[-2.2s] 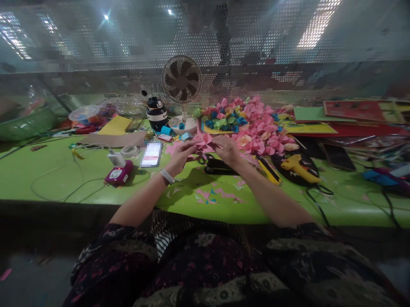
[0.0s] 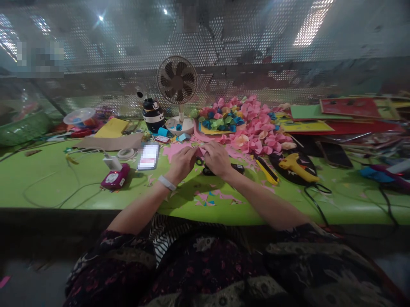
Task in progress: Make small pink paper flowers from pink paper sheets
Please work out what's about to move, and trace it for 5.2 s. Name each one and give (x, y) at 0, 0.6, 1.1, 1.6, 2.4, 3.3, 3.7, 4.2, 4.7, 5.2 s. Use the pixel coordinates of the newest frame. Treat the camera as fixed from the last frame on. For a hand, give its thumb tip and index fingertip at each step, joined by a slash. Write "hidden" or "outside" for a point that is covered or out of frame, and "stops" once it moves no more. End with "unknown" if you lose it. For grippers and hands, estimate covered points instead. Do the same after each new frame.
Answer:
left hand: (195, 154)/(199, 149) (195, 153)/(201, 147) (201, 160)/(202, 142) unknown
right hand: (205, 151)/(198, 149) (204, 151)/(195, 148) (201, 158)/(192, 143) (202, 155)/(194, 152) (205, 154)/(201, 154) (204, 155)/(203, 158) (206, 150)/(202, 151) (207, 149)/(205, 146) (204, 153)/(201, 153) (205, 150)/(200, 153)

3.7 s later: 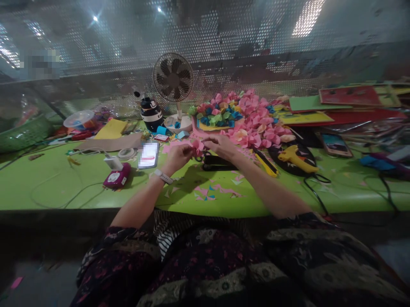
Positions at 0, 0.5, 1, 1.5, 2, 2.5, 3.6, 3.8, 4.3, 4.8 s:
small pink paper flower: (198, 147) (199, 140) (197, 148) (198, 144) (199, 144) (193, 146) (198, 153) (199, 150) (201, 154) (201, 155)
black stapler: (220, 165) (220, 165) (220, 165) (220, 165) (220, 165) (221, 162) (254, 155) stops
left hand: (198, 152)/(193, 157) (195, 148)/(198, 145) (196, 149)/(195, 150) (195, 146)/(195, 144) (196, 149)/(196, 146) (194, 146)/(192, 150) (195, 153)/(197, 150) (196, 153)/(198, 151) (199, 156)/(201, 152) (197, 158)/(202, 152)
right hand: (204, 146)/(201, 147) (205, 145)/(204, 142) (203, 148)/(200, 149) (203, 146)/(199, 149) (203, 146)/(199, 148) (211, 166)/(207, 158) (215, 149)/(210, 147) (207, 152)/(200, 148) (206, 153)/(201, 154) (206, 154)/(204, 157)

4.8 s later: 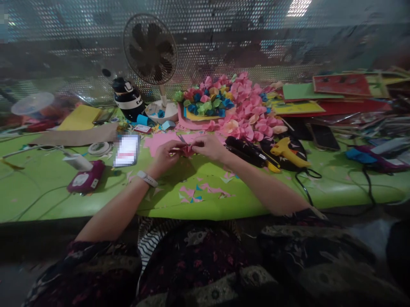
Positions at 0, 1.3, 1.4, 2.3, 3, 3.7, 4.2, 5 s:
small pink paper flower: (188, 149) (204, 140) (189, 149) (189, 162) stops
left hand: (183, 153)/(187, 147) (163, 135)/(159, 125) (163, 136)/(160, 127) (172, 143)/(174, 138) (167, 136)/(169, 137) (151, 122)/(154, 125) (152, 122)/(154, 126) (165, 130)/(164, 133)
right hand: (193, 149)/(191, 152) (196, 135)/(200, 142) (191, 148)/(196, 154) (225, 108)/(227, 113) (220, 110)/(220, 116) (217, 119)/(217, 119) (213, 125)/(215, 127) (234, 127)/(235, 123)

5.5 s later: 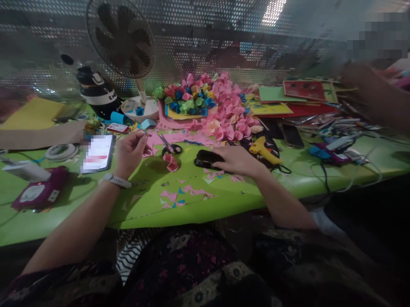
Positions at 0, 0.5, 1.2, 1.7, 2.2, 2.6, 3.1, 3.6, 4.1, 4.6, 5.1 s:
black stapler: (215, 162) (202, 174) (214, 161) stops
pink paper square: hidden hidden hidden hidden hidden (144, 149) (143, 146) (129, 108) (173, 133) (173, 145) (174, 147)
left hand: (150, 136)/(149, 139) (154, 141)/(154, 144) (126, 122)/(127, 126) (138, 130)/(138, 132) (133, 138)/(132, 138) (140, 140)/(137, 136) (140, 138)/(138, 134) (125, 113)/(122, 116) (165, 133)/(167, 137) (162, 142)/(175, 146) (177, 154)/(178, 151)
right hand: (213, 163)/(210, 159) (196, 177)/(193, 169) (209, 152)/(207, 150) (211, 146)/(210, 146) (212, 137)/(212, 135) (206, 138)/(208, 140) (204, 140)/(205, 141) (203, 134)/(201, 133) (180, 148)/(168, 146) (175, 148)/(184, 150) (175, 148)/(184, 149)

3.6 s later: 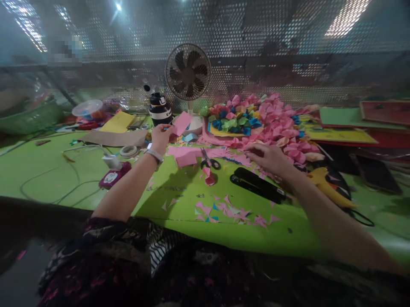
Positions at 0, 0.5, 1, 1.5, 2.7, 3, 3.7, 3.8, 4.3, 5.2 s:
pink paper square: (181, 124) (217, 150) (215, 161) (216, 163) (214, 160) (215, 160) (218, 164) (218, 164) (217, 162) (215, 163)
left hand: (178, 127)/(175, 129) (211, 149)/(211, 152) (209, 157)/(217, 162) (220, 171)/(219, 167) (219, 170)/(219, 172) (218, 168)/(217, 171) (219, 170)/(217, 177) (220, 170)/(217, 176) (218, 168)/(218, 173) (218, 175)/(217, 176)
right hand: (245, 154)/(242, 153) (222, 165)/(211, 161) (218, 164)/(225, 168) (219, 165)/(226, 166) (218, 167)/(226, 175) (218, 166)/(226, 174) (222, 163)/(232, 172) (222, 163)/(233, 172) (218, 166)/(227, 175) (218, 175)/(221, 178)

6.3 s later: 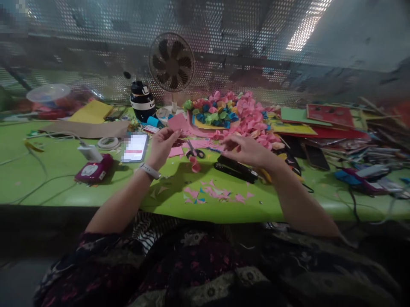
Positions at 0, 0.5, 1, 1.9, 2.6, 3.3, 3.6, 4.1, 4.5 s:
black stapler: (236, 169) (238, 160) (247, 161) stops
pink paper square: (179, 124) (179, 128) (182, 131) (182, 130) (183, 135) stops
black-handled scissors: (194, 151) (194, 151) (191, 150) (202, 141) (198, 150) stops
left hand: (182, 129)/(179, 134) (182, 132)/(180, 135) (184, 138)/(180, 139) (185, 136)/(182, 139) (190, 140)/(188, 143) stops
right hand: (221, 154)/(221, 146) (232, 155)/(230, 145) (197, 155)/(201, 154) (205, 145)/(206, 147) (195, 157)/(199, 156) stops

